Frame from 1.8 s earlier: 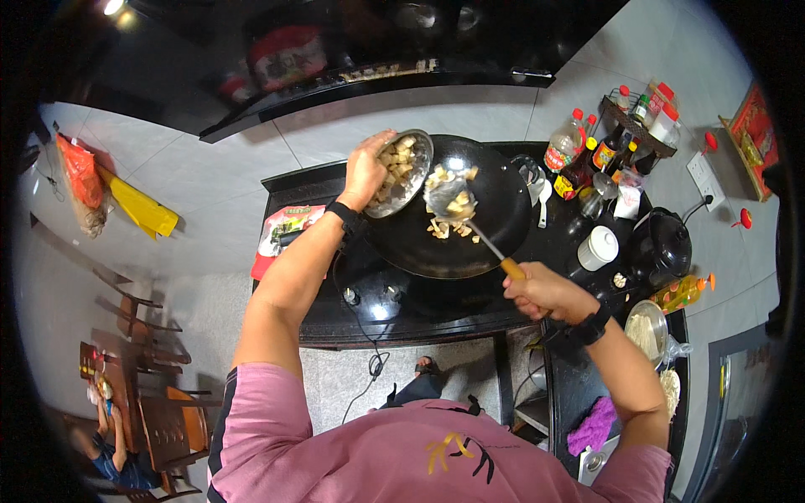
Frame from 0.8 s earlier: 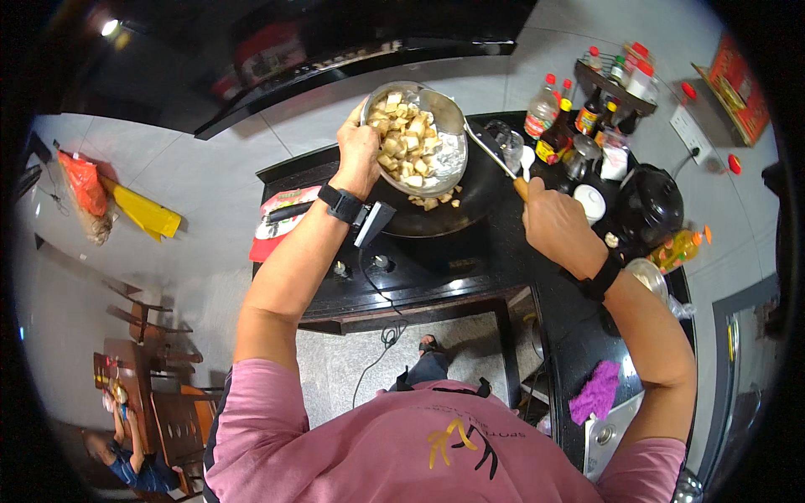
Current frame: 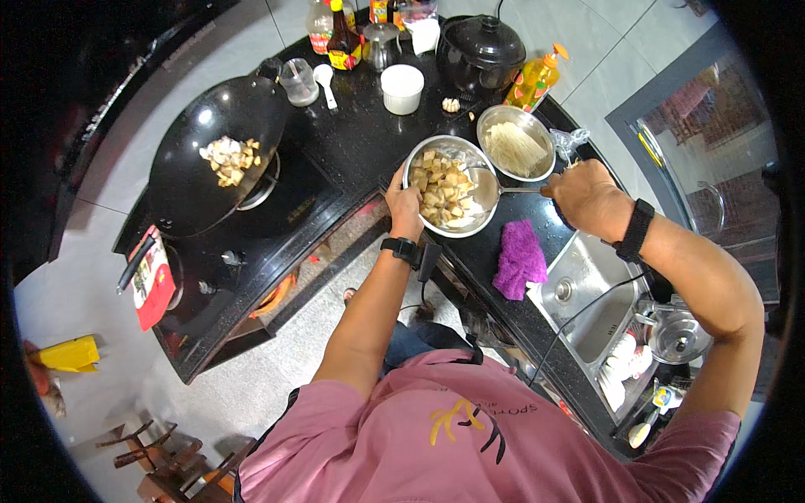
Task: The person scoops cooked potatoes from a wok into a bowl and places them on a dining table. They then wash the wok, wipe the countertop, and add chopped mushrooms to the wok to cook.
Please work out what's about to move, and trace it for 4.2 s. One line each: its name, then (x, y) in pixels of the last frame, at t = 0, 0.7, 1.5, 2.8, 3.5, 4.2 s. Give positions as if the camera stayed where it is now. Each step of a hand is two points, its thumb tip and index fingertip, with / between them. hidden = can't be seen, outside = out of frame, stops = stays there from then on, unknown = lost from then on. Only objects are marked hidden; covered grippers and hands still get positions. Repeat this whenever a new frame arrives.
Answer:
steel bowl: (450, 186) (456, 209) (452, 204) (470, 224) stops
metal spatula with wooden handle: (513, 190) (519, 205) (490, 249) (520, 259) (482, 272) (484, 280)
diced pale vegetable pieces: (444, 189) (446, 208) (444, 205) (460, 217) stops
left hand: (419, 192)/(412, 161) (427, 220)/(417, 193) (422, 217)/(411, 193) (437, 193)/(442, 192) (432, 206)/(436, 202) (427, 212)/(429, 205)
right hand: (567, 199)/(569, 202) (557, 194)/(553, 195) (510, 297)/(507, 281) (574, 281)/(560, 274) (486, 321)/(496, 326) (505, 330)/(501, 323)

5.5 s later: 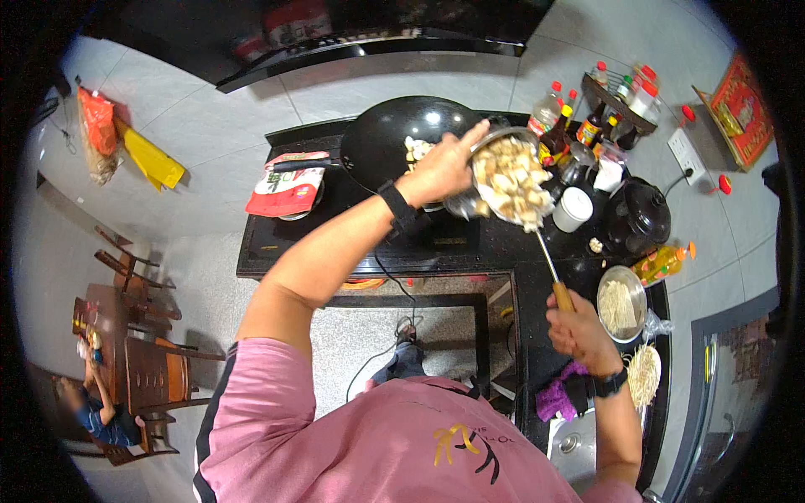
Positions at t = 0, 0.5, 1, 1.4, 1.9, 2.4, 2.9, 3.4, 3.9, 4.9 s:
steel bowl: (497, 170) (338, 103) (339, 97) (391, 106) (429, 123) (413, 110) (400, 98) (382, 87) (507, 208) (558, 320)
metal spatula with wooden handle: (545, 251) (448, 173) (474, 137) (499, 103) (494, 112) (483, 135) (471, 145) (407, 148) (506, 109) (464, 189)
diced pale vegetable pieces: (511, 180) (403, 158) stops
left hand: (470, 168)/(486, 125) (326, 125)/(317, 92) (327, 113)/(327, 103) (371, 111)/(373, 106) (403, 121)/(405, 108) (387, 119)/(381, 99) (378, 121)/(361, 98) (361, 115)/(356, 104) (487, 210)/(481, 202) (516, 326)/(508, 319)
right hand: (551, 316)/(553, 305) (474, 199)/(483, 199) (503, 175)/(509, 176) (551, 162)/(549, 174) (552, 157)/(550, 130) (546, 176)/(540, 153) (508, 200)/(518, 196) (443, 195)/(443, 209) (554, 163)/(537, 174) (506, 221)/(507, 206)

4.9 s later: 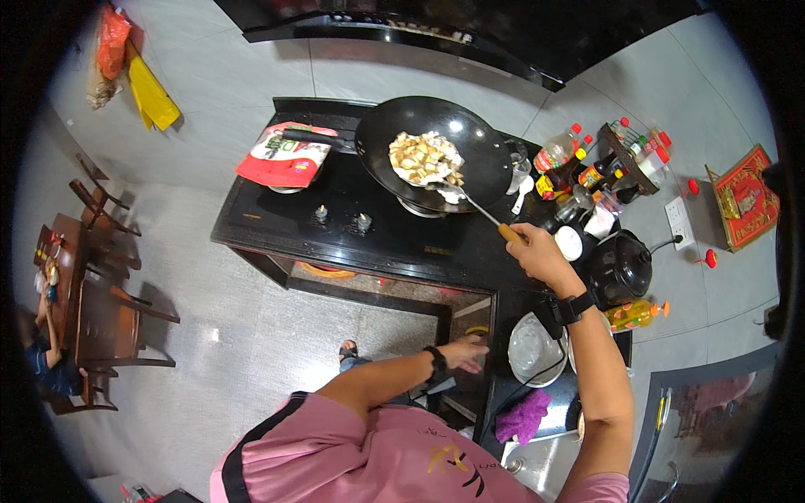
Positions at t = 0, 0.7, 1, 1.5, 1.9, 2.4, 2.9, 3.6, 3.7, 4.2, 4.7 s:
metal spatula with wooden handle: (475, 205) (476, 147) (431, 148) (461, 175) (469, 180) (473, 143) (427, 166) (473, 177) (473, 178) (511, 156) (446, 137)
left hand: (488, 347)/(478, 338) (293, 139)/(284, 133) (296, 124)/(303, 127) (297, 120)/(302, 124) (296, 123)/(305, 127) (275, 152)/(280, 147) (239, 216)/(243, 207) (251, 294)/(254, 287) (252, 298)/(255, 292) (245, 342)/(245, 340) (239, 353)/(241, 352)
right hand: (510, 245)/(512, 231) (501, 174)/(507, 163) (455, 180)/(458, 162) (515, 220)/(504, 194) (509, 213)/(504, 191) (483, 157)/(479, 162) (462, 189)/(458, 190) (501, 215)/(500, 195) (501, 218)/(500, 195) (527, 166)/(529, 174) (467, 155)/(466, 154)

